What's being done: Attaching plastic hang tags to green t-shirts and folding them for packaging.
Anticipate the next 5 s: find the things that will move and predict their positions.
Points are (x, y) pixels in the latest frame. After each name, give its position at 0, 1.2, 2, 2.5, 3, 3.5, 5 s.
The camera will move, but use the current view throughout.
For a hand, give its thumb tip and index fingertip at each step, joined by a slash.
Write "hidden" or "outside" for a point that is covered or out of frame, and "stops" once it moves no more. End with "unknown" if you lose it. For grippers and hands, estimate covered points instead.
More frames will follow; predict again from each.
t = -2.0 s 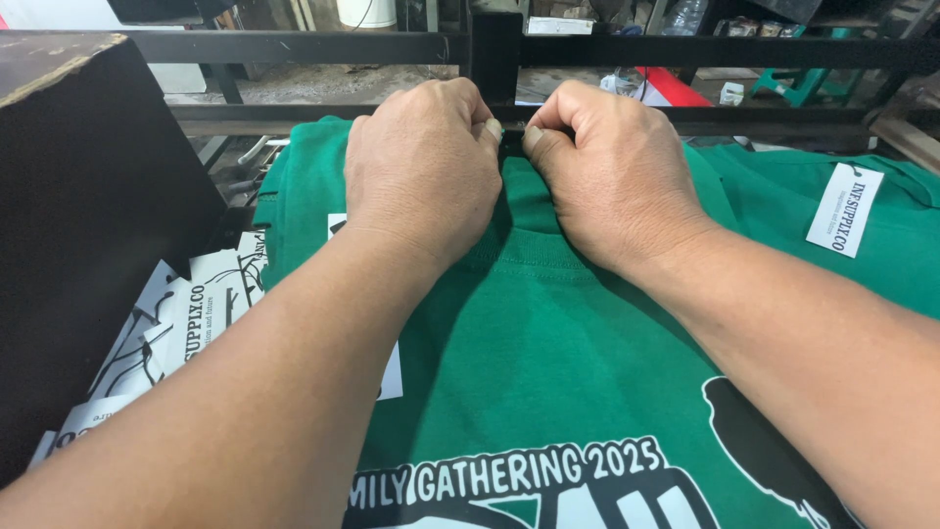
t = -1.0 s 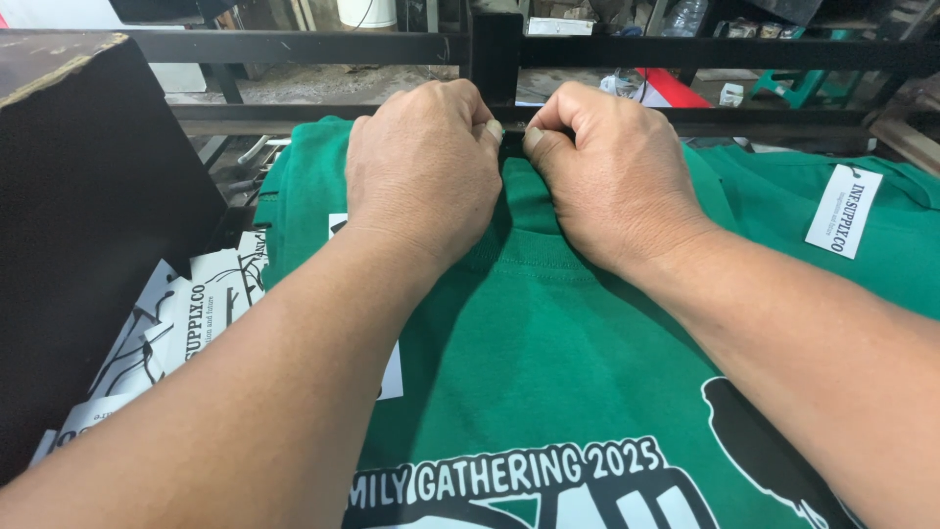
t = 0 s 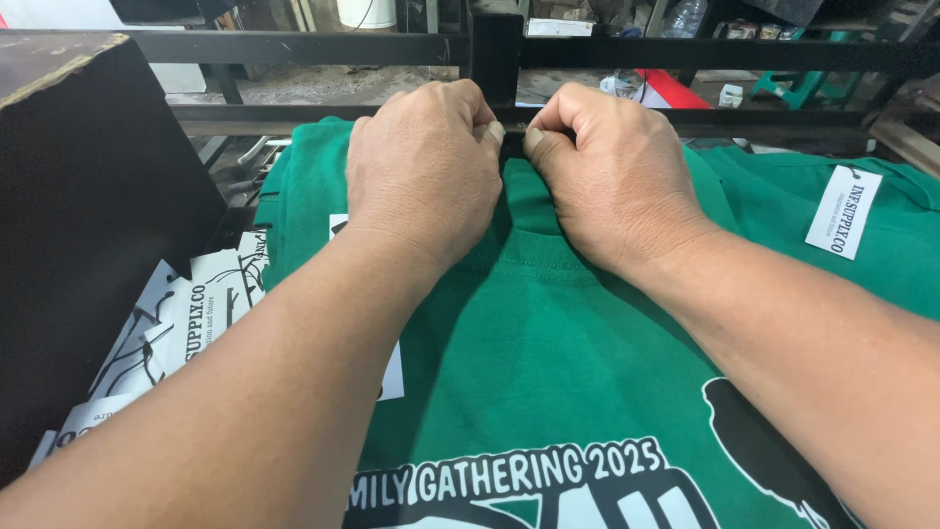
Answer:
left hand: (488, 127)/(482, 149) (468, 123)/(472, 145) (483, 131)/(487, 147) (483, 126)/(482, 140) (488, 130)/(492, 149) (478, 121)/(475, 137) (470, 127)/(480, 139)

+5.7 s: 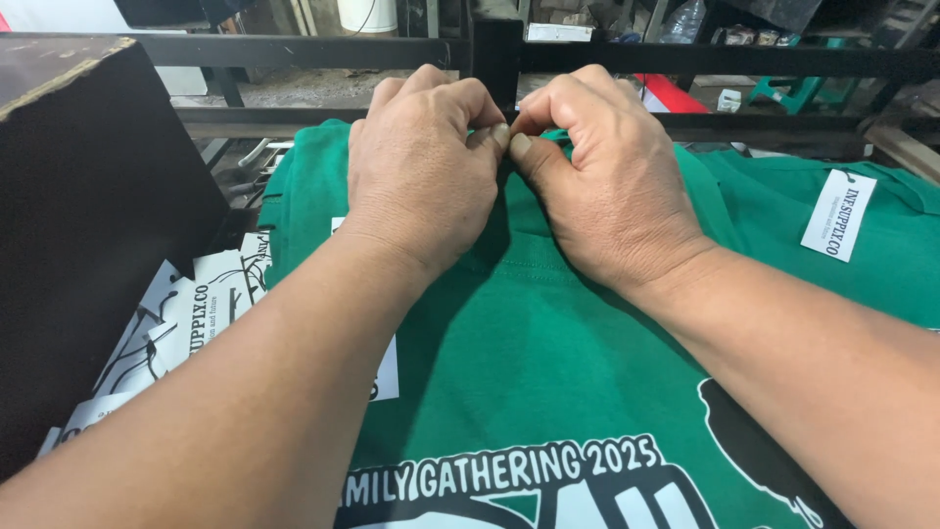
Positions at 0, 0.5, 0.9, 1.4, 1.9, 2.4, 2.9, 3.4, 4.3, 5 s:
left hand: (504, 132)/(498, 143) (508, 129)/(493, 144) (482, 120)/(475, 131) (481, 118)/(474, 140) (479, 120)/(475, 139) stops
right hand: (518, 144)/(520, 140) (520, 137)/(527, 141) (548, 148)/(538, 134) (536, 145)/(535, 155) (548, 143)/(537, 157) (538, 141)/(536, 153) stops

